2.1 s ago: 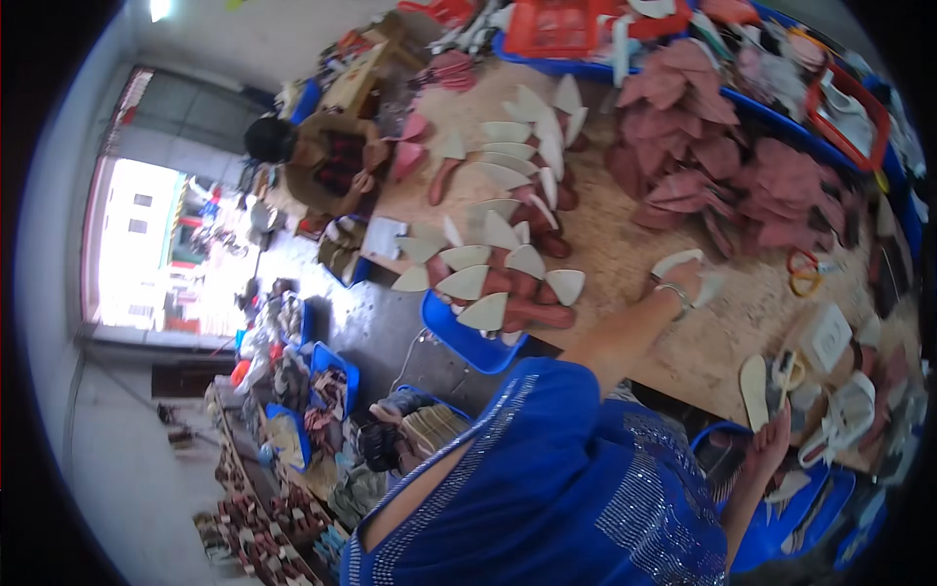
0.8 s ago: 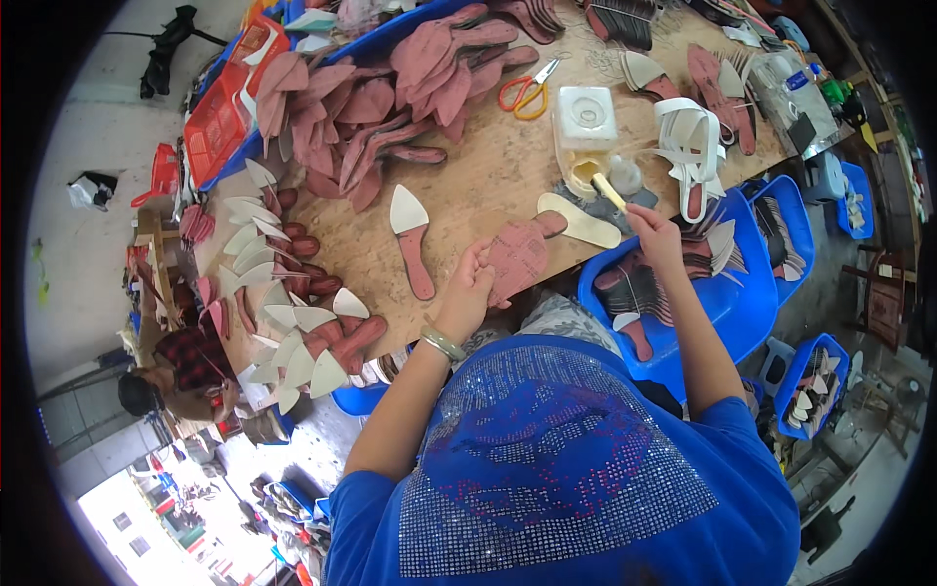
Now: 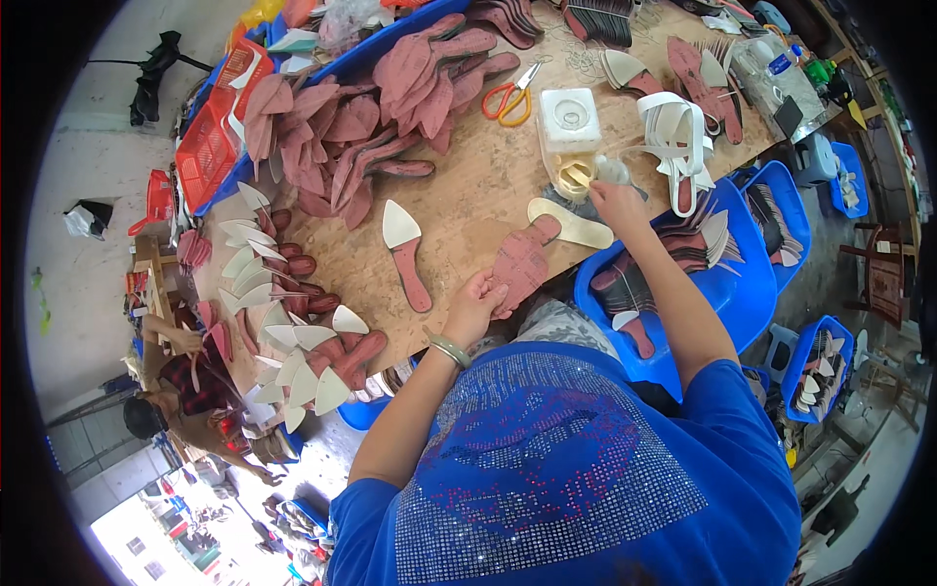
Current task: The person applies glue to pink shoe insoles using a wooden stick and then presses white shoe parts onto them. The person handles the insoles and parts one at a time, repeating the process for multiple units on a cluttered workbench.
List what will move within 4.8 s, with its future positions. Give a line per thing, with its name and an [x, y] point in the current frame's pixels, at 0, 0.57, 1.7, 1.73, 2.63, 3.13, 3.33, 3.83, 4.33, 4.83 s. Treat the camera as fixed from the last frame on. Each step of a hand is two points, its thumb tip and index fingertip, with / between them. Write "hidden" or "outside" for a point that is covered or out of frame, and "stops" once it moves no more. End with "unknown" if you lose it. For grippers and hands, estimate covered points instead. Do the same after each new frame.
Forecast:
cream-handled glue brush: [583, 179] [572, 230] [541, 224] [537, 227] [575, 236] [530, 263] [585, 202] [586, 188] [542, 279] [573, 217]
pink insole with white toe: [521, 261] [506, 260] [509, 255] [508, 255] [507, 254] [496, 248] [498, 233] [515, 251] stops
left hand: [505, 286]/[506, 272] [492, 281]/[496, 274] [479, 274]/[476, 259] [479, 275]/[476, 262] [482, 278]/[483, 268] [477, 273]/[474, 264] [483, 263]/[473, 256] [486, 272]/[494, 275] [484, 270]/[493, 269] [484, 271]/[490, 267]
right hand: [594, 190]/[593, 185] [599, 251]/[593, 241] [562, 234]/[561, 228] [559, 239]/[558, 232] [585, 252]/[585, 246] [567, 271]/[558, 267] [597, 221]/[596, 214] [598, 207]/[598, 204] [571, 292]/[568, 284] [589, 228]/[590, 221]

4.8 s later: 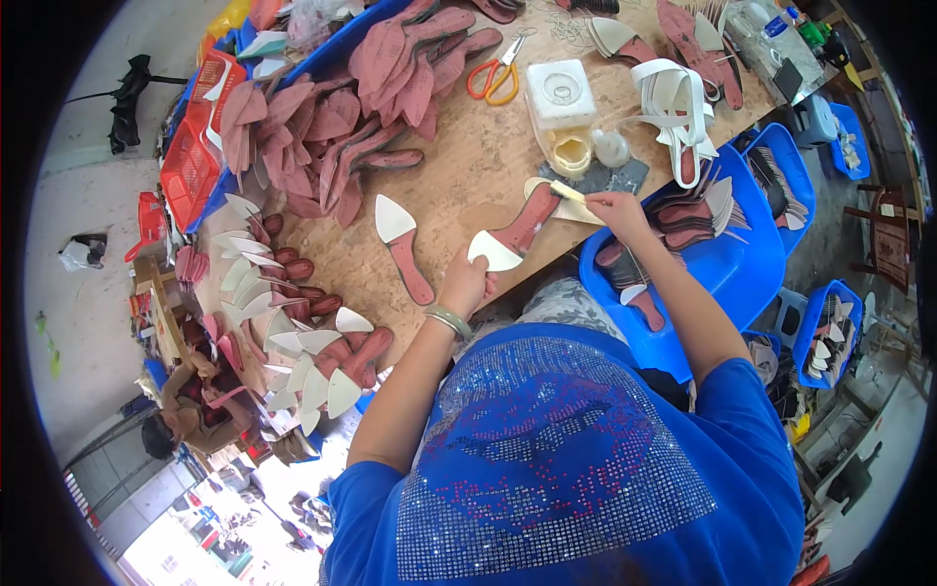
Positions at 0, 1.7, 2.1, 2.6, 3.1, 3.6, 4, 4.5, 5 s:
cream-handled glue brush: [572, 195] [528, 259] [496, 244] [502, 203] [606, 187] [579, 155] [592, 185] [536, 244] [575, 209]
pink insole with white toe: [515, 234] [507, 226] [454, 212] [321, 182] [346, 160] stops
pink insole with white toe: [401, 246] [401, 246] [401, 246] [401, 246] [409, 245] [483, 241] [519, 249] [501, 245] [498, 237]
left hand: [484, 259]/[490, 254] [480, 255]/[485, 250] [430, 246]/[429, 234] [317, 224]/[307, 203] [387, 194]/[405, 205] [472, 261]/[474, 240] [508, 265]/[516, 258] [484, 267]/[494, 261] [471, 258]/[475, 250]
right hand: [590, 205]/[590, 197] [565, 266]/[556, 264] [531, 255]/[523, 250] [536, 221]/[529, 212] [620, 212]/[625, 199] [591, 166]/[590, 162] [609, 214]/[607, 200] [568, 268]/[561, 255] [590, 227]/[591, 218]

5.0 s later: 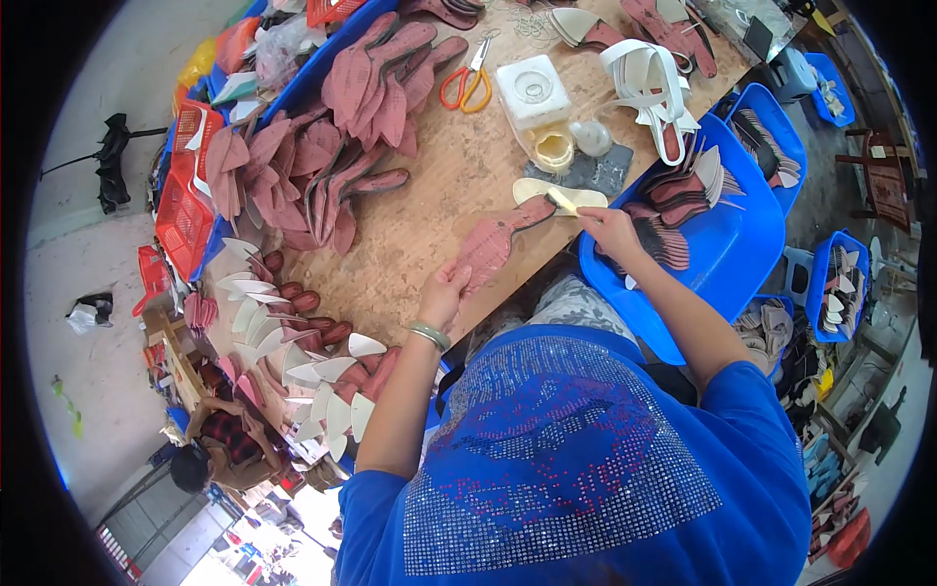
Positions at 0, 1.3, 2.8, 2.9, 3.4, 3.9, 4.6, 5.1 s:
cream-handled glue brush: [565, 204] [542, 228] [563, 205] [566, 193] [538, 258] [554, 184] [495, 243] [561, 192]
pink insole with white toe: [493, 243] [496, 241] [505, 239] stops
right hand: [583, 219]/[582, 210] [562, 253]/[556, 241] [596, 220]/[585, 216] [597, 211]/[584, 206] [568, 271]/[565, 262] [573, 193]/[573, 187] [522, 249]/[517, 246] [581, 210]/[579, 202]

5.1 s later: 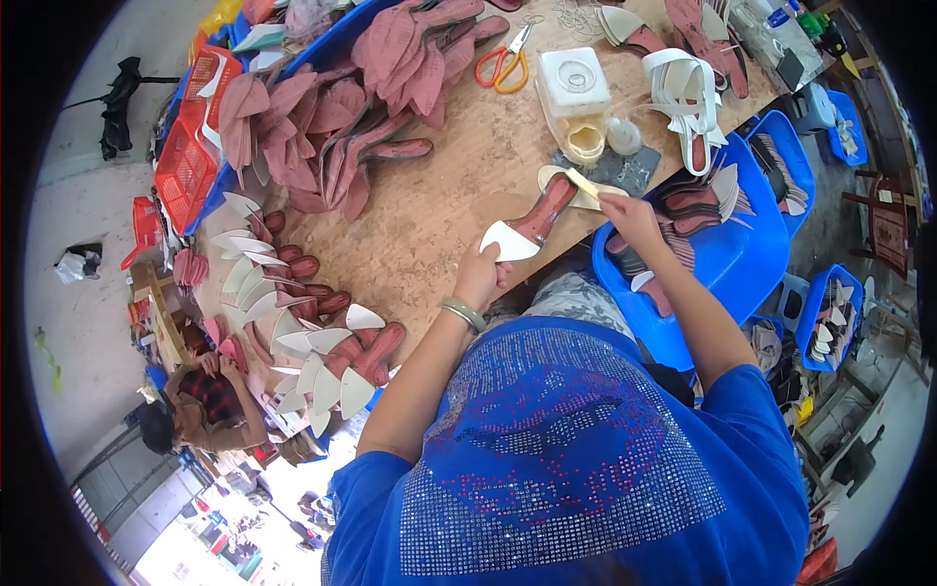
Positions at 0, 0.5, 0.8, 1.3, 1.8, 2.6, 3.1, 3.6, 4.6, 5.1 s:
cream-handled glue brush: [586, 185] [507, 249] [445, 207] [454, 148] [586, 163] [654, 210] [605, 130] [447, 15] [477, 101] [531, 68]
pink insole with white toe: [531, 226] [491, 199] [478, 192] [352, 163] [361, 151] hidden hidden [342, 147] stops
pink insole with white toe: hidden hidden hidden hidden hidden [409, 39] [390, 31] [399, 35] [491, 170] [519, 230]
left hand: [497, 242]/[506, 242] [454, 239]/[460, 235] [437, 243]/[439, 233] [334, 212]/[314, 186] [344, 175]/[325, 160] [426, 31]/[375, 16] [408, 48]/[355, 38] [425, 65]/[370, 52] [515, 223]/[439, 138] [487, 232]/[537, 234]
right hand: [604, 205]/[602, 197] [547, 251]/[533, 249] [478, 216]/[471, 211] [494, 168]/[477, 156] [615, 194]/[597, 199] [659, 235]/[635, 218] [603, 163]/[587, 158] [433, 37]/[432, 35] [460, 148]/[460, 143] [551, 112]/[557, 103]

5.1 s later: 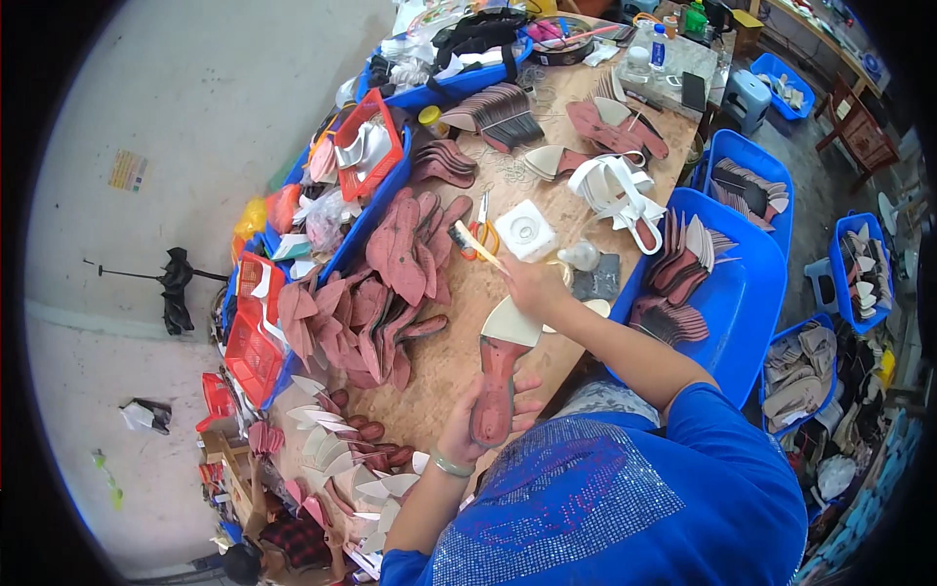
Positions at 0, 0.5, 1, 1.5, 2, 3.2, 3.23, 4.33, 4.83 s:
cream-handled glue brush: [479, 248] [540, 219] [567, 249] [560, 259] [496, 346] [440, 324] [436, 324] [511, 324] [569, 273]
pink insole with white toe: [499, 366] [461, 385] [481, 375] [486, 367] [489, 383] [432, 427] [430, 429] [435, 400] [460, 377]
left hand: [473, 374]/[518, 364] [452, 407]/[475, 399] [461, 400]/[496, 381] [472, 393]/[508, 376] [479, 400]/[513, 385] [431, 450]/[456, 423] [430, 452]/[455, 424] [428, 423]/[462, 400] [470, 409]/[453, 396]
right hand: [503, 274]/[506, 265] [542, 243]/[537, 248] [587, 268]/[574, 269] [590, 273]/[580, 267] [539, 347]/[530, 341] [474, 351]/[465, 349] [471, 350]/[462, 347] [534, 332]/[535, 328] [587, 274]/[589, 270]

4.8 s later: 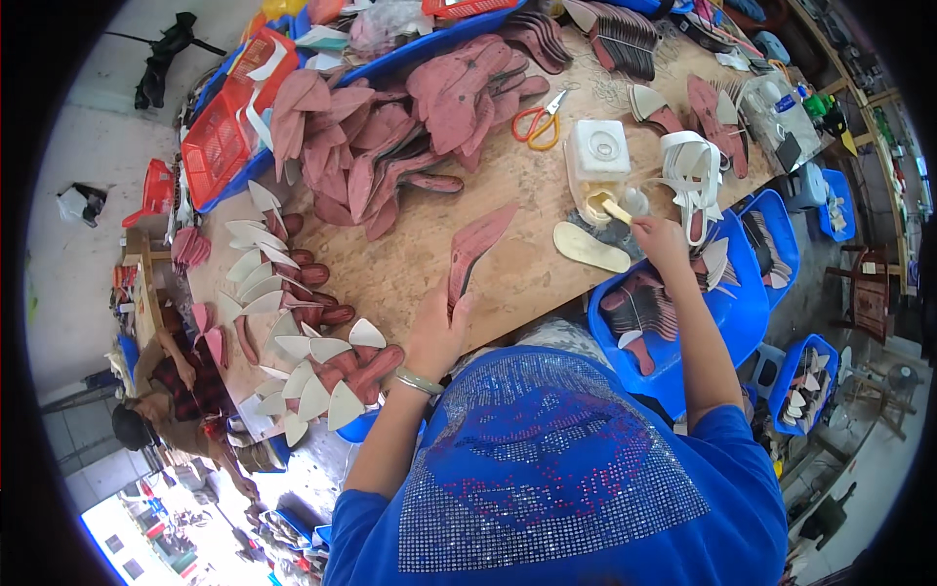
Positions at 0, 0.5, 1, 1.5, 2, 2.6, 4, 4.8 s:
cream-handled glue brush: [619, 212] [608, 210] [563, 244] [547, 202] [538, 202] [499, 218] [528, 235] [550, 218]
pink insole with white toe: [470, 256] [472, 270] [468, 264] [464, 272] [469, 280] [465, 282] [417, 291] [429, 274]
left hand: [467, 299]/[448, 273] [470, 314]/[444, 283] [469, 305]/[440, 276] [461, 318]/[431, 285] [461, 327]/[435, 289] [457, 327]/[434, 297] [434, 326]/[412, 318] [441, 303]/[416, 292]
right hand: [637, 224]/[638, 222] [623, 222]/[625, 224] [593, 264]/[589, 251] [576, 228]/[573, 218] [572, 219]/[568, 208] [535, 241]/[532, 233] [555, 243]/[556, 233] [586, 239]/[582, 226]

